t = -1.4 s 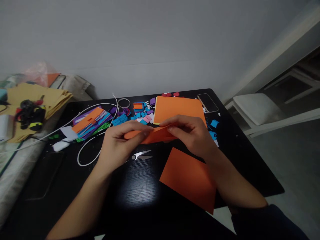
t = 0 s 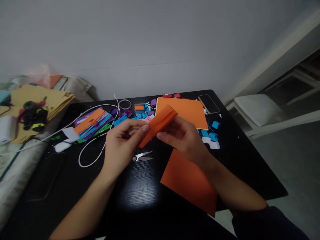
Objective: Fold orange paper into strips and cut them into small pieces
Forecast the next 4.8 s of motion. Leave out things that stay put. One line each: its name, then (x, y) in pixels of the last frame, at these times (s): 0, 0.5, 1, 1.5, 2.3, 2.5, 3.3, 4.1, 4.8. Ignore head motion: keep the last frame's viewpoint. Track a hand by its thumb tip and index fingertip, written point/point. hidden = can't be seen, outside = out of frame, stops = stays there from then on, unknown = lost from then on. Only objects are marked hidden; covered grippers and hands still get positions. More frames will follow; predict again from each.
folded orange paper strip: (158, 125) (157, 131) (161, 146) (160, 143) (158, 145) (159, 146) (158, 143) (158, 136) (158, 137)
left hand: (150, 127)/(148, 126) (158, 134)/(153, 131) (151, 134)/(154, 136) (155, 140)/(152, 134) (154, 135)/(155, 134) (155, 136)/(155, 136) (152, 133)/(153, 136) (153, 135)/(153, 125) (153, 134)/(151, 134)
right hand: (156, 135)/(157, 121) (157, 133)/(161, 128) (163, 132)/(160, 131) (158, 136)/(159, 131) (158, 136)/(159, 132) (159, 135)/(159, 135) (158, 134)/(157, 134) (160, 132)/(158, 129) (160, 132)/(161, 130)

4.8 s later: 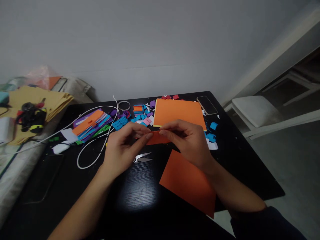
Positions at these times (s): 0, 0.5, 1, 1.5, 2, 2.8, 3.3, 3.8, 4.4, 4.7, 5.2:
folded orange paper strip: (157, 138) (157, 139) (158, 143) (158, 134) (150, 129) (145, 132) (149, 128) (160, 117) (166, 108) (172, 102) (173, 100)
black-handled scissors: (138, 159) (138, 159) (138, 159) (138, 159) (138, 159) (138, 159) (138, 159) (138, 159) (136, 163) (138, 138) (151, 121)
left hand: (151, 135)/(150, 135) (152, 137)/(153, 140) (155, 145)/(153, 147) (153, 139)/(150, 144) (151, 134)/(150, 138) (155, 139)/(155, 136) (154, 137)/(155, 135) (120, 161)/(127, 155) (119, 173)/(122, 167) (123, 154)/(118, 148) (127, 141)/(124, 133)
right hand: (158, 133)/(160, 131) (158, 135)/(157, 134) (155, 139)/(156, 130) (160, 130)/(165, 122) (153, 142)/(155, 135) (157, 139)/(157, 135) (154, 137)/(159, 135) (168, 120)/(170, 113) (175, 115)/(174, 109) (179, 110)/(178, 104) (180, 110)/(183, 103)

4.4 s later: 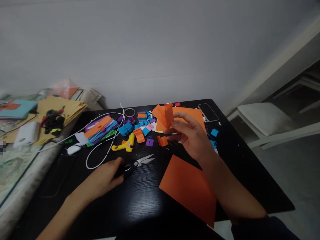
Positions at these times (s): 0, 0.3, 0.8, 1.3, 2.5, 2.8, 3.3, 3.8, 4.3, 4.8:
folded orange paper strip: (164, 116) (169, 111) (170, 109) (169, 111) (166, 115) (163, 120) (161, 121) (163, 119) (164, 120) (165, 117)
black-handled scissors: (136, 163) (136, 139) (146, 126) (144, 127) (148, 128) (150, 128) (156, 129) stops
left hand: (122, 175)/(125, 170) (126, 155)/(122, 150) (130, 144)/(128, 137) (133, 144)/(131, 137) (132, 144)/(133, 134) (135, 141)/(134, 135) (138, 140)/(137, 134) (142, 141)/(138, 136) (141, 142)/(137, 138) (140, 143)/(135, 140)
right hand: (171, 122)/(172, 117) (175, 118)/(175, 112) (175, 117)/(179, 111) (172, 119)/(176, 114) (173, 125)/(178, 120) (171, 124)/(177, 117) (172, 127)/(175, 122) stops

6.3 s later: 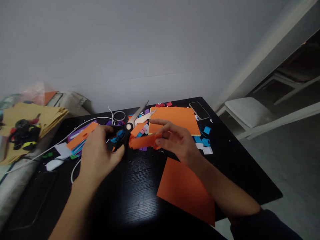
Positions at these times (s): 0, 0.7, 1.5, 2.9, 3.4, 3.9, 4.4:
folded orange paper strip: (145, 141) (143, 140) (161, 117) (154, 130) (155, 129) (166, 129) (167, 128)
black-handled scissors: (129, 127) (130, 126) (123, 127) (139, 142) (139, 141) (138, 142) hidden
small orange paper piece: (138, 129) (155, 166) stops
small orange paper piece: hidden hidden hidden hidden hidden (145, 127) (142, 155)
left hand: (122, 141)/(114, 134) (123, 140)/(115, 133) (126, 144)/(114, 139) (131, 149)/(128, 143) (132, 148)/(128, 146) (133, 150)/(127, 149) unknown
right hand: (154, 142)/(158, 138) (151, 140)/(154, 137) (167, 124)/(171, 121) (164, 133)/(169, 126) (165, 132)/(169, 125) (164, 131)/(169, 126) (165, 129)/(167, 123)

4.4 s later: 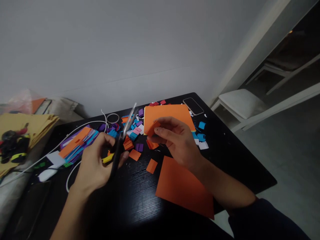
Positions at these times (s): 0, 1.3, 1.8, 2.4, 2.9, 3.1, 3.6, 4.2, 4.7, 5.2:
folded orange paper strip: (157, 128) (156, 125) (155, 125) (154, 124) (155, 125) (155, 125) (156, 124) (157, 122) stops
right hand: (154, 129)/(156, 123) (156, 128)/(157, 120) (156, 128)/(157, 120) (157, 126)/(161, 118) (157, 126)/(159, 118) stops

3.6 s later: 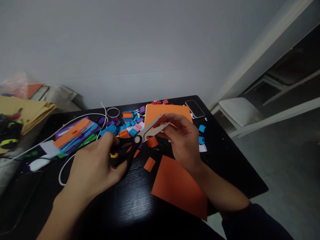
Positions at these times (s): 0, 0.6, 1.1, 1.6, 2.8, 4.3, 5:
black-handled scissors: (137, 139) (137, 138) (137, 138) (137, 137) (126, 129) (134, 136) (138, 139)
left hand: (121, 156)/(116, 147) (122, 153)/(117, 147) (121, 152)/(117, 147) (123, 152)/(118, 147) (119, 146)/(108, 143) (120, 152)/(114, 145) (122, 155)/(116, 148)
right hand: (161, 125)/(164, 117) (162, 125)/(165, 117) (161, 125)/(164, 117) (162, 125)/(164, 117) (159, 129)/(164, 128) (163, 123)/(166, 113) (161, 124)/(164, 118)

